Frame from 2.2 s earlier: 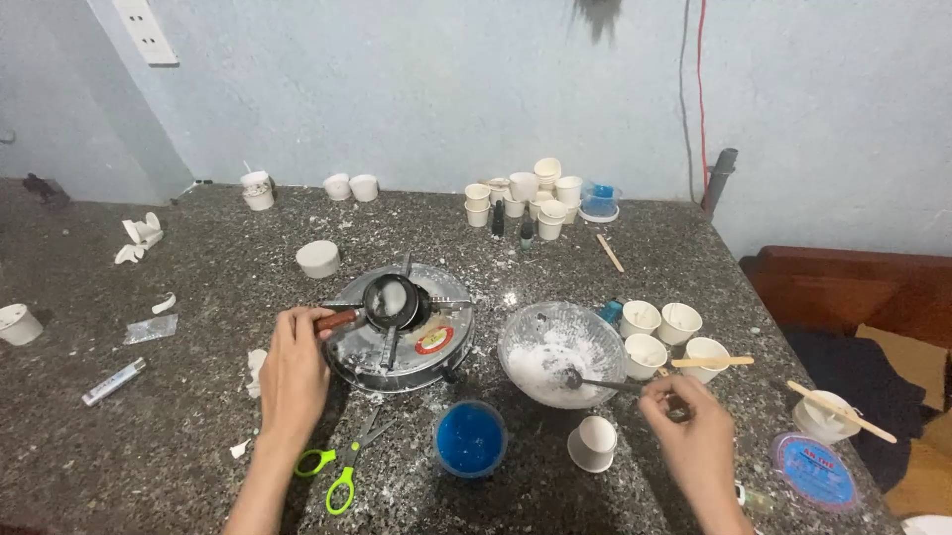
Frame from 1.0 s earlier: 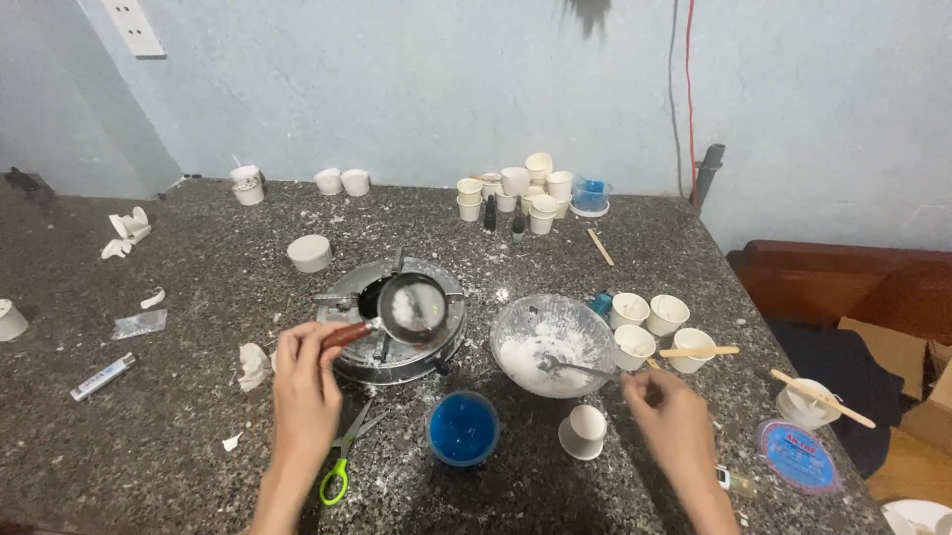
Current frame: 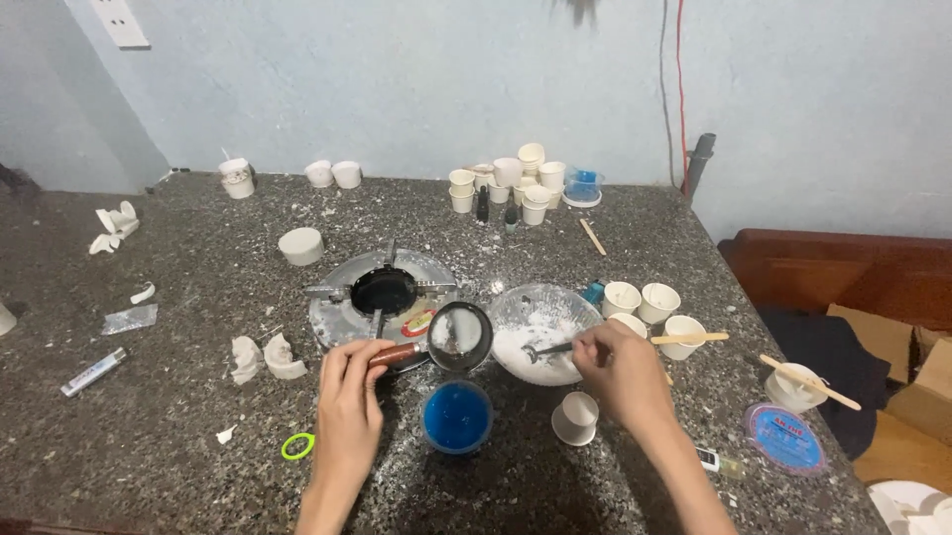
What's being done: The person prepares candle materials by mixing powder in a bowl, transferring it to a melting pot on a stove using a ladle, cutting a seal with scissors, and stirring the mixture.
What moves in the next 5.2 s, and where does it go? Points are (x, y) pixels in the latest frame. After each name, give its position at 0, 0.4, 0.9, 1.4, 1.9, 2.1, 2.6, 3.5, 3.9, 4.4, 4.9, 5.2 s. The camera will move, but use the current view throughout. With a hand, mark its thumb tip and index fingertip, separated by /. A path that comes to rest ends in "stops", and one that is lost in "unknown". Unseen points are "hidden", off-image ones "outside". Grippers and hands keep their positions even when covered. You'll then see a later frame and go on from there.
small black melting pot with wooden handle: (455, 337) (410, 337) (407, 342) (433, 350) (469, 332) (477, 328) (506, 323) (502, 323) (473, 322) (480, 332) (461, 322) (470, 325)
metal spoon: (555, 351) (542, 342) (574, 354) (545, 354) (558, 339) (569, 317) (545, 333) (526, 358) (566, 331) (551, 357) (542, 341) (567, 316)
left hand: (372, 378)/(387, 341) (325, 389)/(335, 354) (323, 389)/(335, 360) (355, 391)/(364, 363) (398, 368)/(405, 340) (415, 361)/(418, 336) (435, 354)/(447, 327) (426, 352)/(442, 325) (406, 361)/(414, 332) (412, 372)/(417, 342) (390, 373)/(396, 341) (404, 371)/(408, 340)
right hand: (575, 349)/(573, 363) (566, 346)/(562, 348) (596, 356)/(598, 350) (571, 358)/(568, 376) (598, 348)/(585, 351) (620, 333)/(607, 337) (571, 354)/(563, 352) (546, 382)/(545, 376) (609, 350)/(606, 349) (586, 364)/(575, 363) (580, 344)/(572, 356) (620, 325)/(607, 333)

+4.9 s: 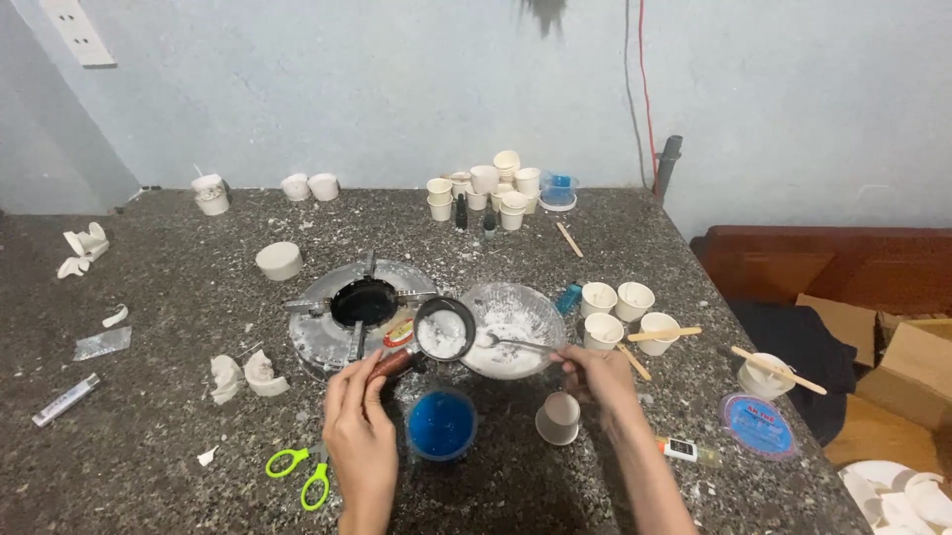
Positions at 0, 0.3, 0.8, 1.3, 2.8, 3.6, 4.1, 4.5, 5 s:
small black melting pot with wooden handle: (440, 330) (450, 332) (485, 340) (485, 343) (448, 348) (457, 334) (472, 334) (471, 334) (443, 331)
metal spoon: (522, 345) (543, 319) (528, 341) (511, 357) (519, 361) (531, 310) (514, 346) (495, 351) (527, 359)
left hand: (371, 384)/(376, 352) (386, 381)/(388, 350) (420, 375)/(427, 348) (419, 382)/(425, 350) (385, 390)/(385, 359) (395, 377)/(390, 348) (409, 368)/(405, 341) (409, 374)/(403, 340) (381, 378)/(377, 347)
right hand: (558, 346)/(551, 357) (595, 325)/(583, 334) (561, 356)/(559, 371) (546, 373)/(540, 374) (553, 356)/(547, 377) (584, 313)/(571, 324) (543, 360)/(534, 351) (531, 362)/(525, 359) (556, 358)/(552, 362)

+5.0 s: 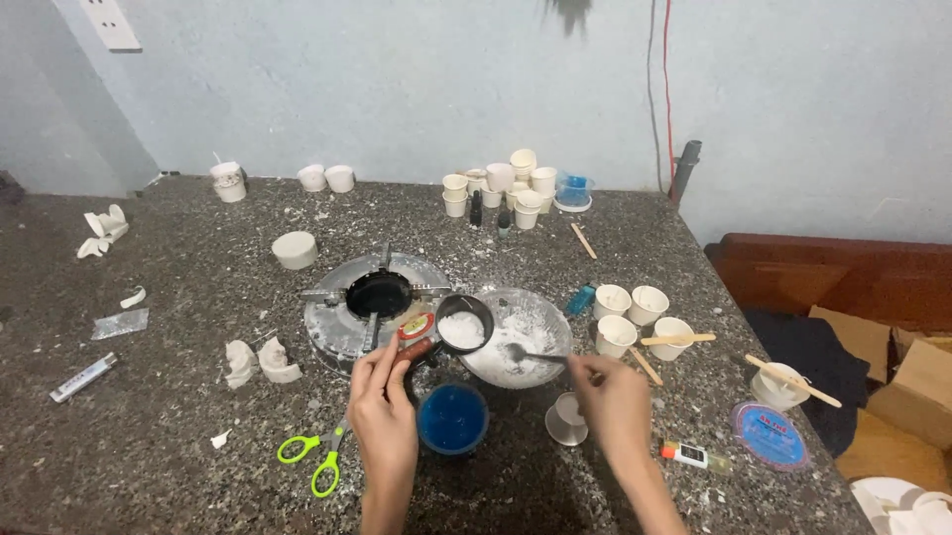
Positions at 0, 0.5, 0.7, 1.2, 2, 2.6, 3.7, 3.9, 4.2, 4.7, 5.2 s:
small black melting pot with wooden handle: (460, 325) (448, 324) (446, 323) (438, 321) (468, 329) (475, 330) (432, 330) (433, 330) (432, 330) (429, 333) (439, 333)
metal spoon: (541, 357) (512, 358) (502, 352) (518, 338) (506, 346) (492, 357) (511, 356) (530, 338) (503, 352) (496, 344) (518, 322)
left hand: (397, 369)/(393, 338) (387, 367)/(379, 336) (383, 368)/(375, 336) (375, 370)/(365, 336) (402, 370)/(399, 337) (407, 374)/(404, 339) (369, 378)/(361, 349) (369, 378)/(363, 347) (369, 379)/(361, 348) (365, 381)/(356, 352) (375, 378)/(368, 349)
right hand: (571, 357)/(566, 361) (549, 355)/(537, 364) (536, 353)/(531, 371) (564, 345)/(554, 354) (543, 365)/(534, 367) (522, 378)/(523, 385) (543, 351)/(534, 369) (558, 346)/(545, 355) (529, 361)/(525, 388) (530, 360)/(517, 369) (564, 343)/(549, 352)

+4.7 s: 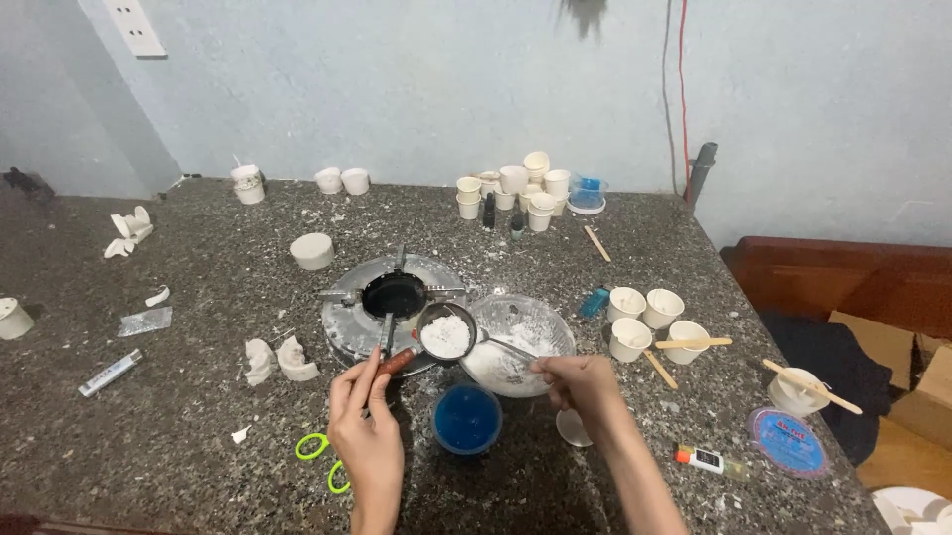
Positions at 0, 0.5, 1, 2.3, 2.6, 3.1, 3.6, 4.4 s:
small black melting pot with wooden handle: (443, 334) (453, 334) (464, 338) (293, 396) stops
metal spoon: (509, 346) (531, 324) (521, 340) (539, 366) stops
green-handled scissors: (327, 453) (327, 453) (327, 453) (327, 453) (327, 453) (327, 453) (327, 453) (346, 432)
left hand: (380, 381)/(372, 352) (390, 378)/(384, 349) (402, 382)/(395, 350) (242, 463)/(223, 446) (248, 464)/(224, 444) (248, 473)/(222, 455) (287, 474)/(274, 447) (341, 457)/(329, 435)
right hand: (543, 362)/(530, 371) (578, 345)/(562, 355) (554, 365)/(543, 369) (602, 413)/(595, 430) (643, 422)/(629, 421) (743, 455)/(739, 440) (820, 488)/(791, 499) (793, 479)/(768, 466)

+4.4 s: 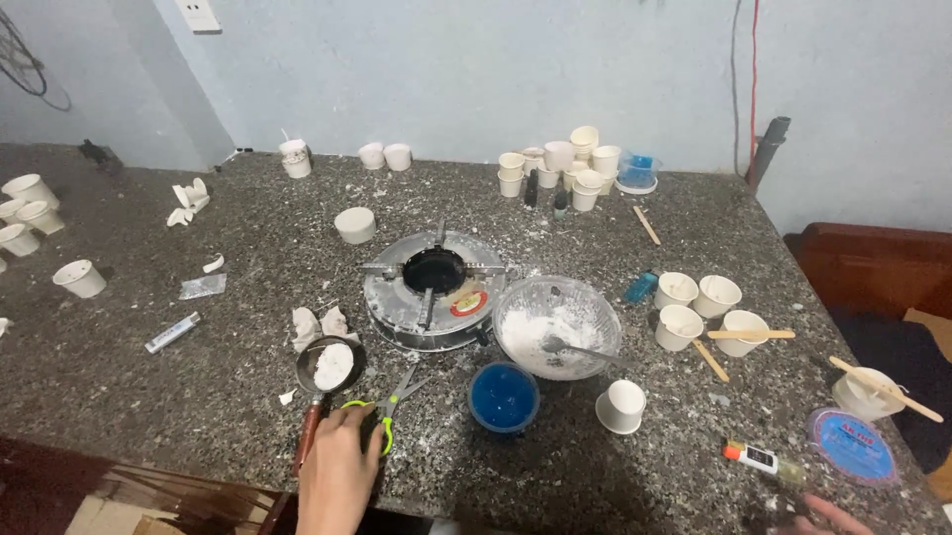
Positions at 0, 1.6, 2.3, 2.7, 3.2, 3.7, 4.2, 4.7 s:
green-handled scissors: (390, 406) hidden (473, 417) (478, 401) (485, 411) (492, 405) (489, 398) (484, 397)
right hand: (855, 490)/(827, 473) (500, 436)/(550, 388) (476, 436)/(546, 387) (481, 427)/(539, 385) (486, 438)/(536, 383) stops

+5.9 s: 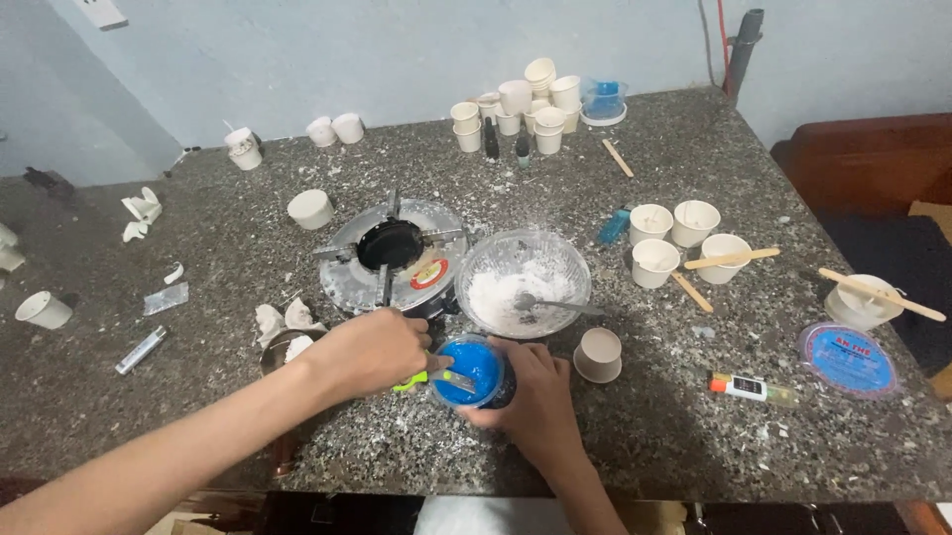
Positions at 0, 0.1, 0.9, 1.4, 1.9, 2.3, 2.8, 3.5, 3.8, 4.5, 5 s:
green-handled scissors: (439, 376) (439, 376) (432, 384) (428, 388) (426, 390) (426, 381) (396, 377) (429, 402) (443, 395) (441, 403) (379, 364)
left hand: (405, 349)/(435, 365) (396, 347)/(444, 364) (398, 394)/(421, 359) (394, 406)/(424, 351) (391, 410)/(393, 383) (410, 412)/(399, 393) (368, 414)/(352, 381) (411, 435)/(369, 426) (437, 429)/(386, 431) (430, 441)/(370, 431) (368, 403)/(372, 404)
right hand: (460, 413)/(490, 343) (459, 413)/(490, 343) (459, 413)/(490, 342) (455, 417)/(486, 346) (456, 417)/(485, 343) (457, 419)/(487, 344) (455, 421)/(488, 346) (584, 412)/(588, 362) (709, 402)/(714, 356) (730, 407)/(733, 365) (721, 407)/(727, 374)

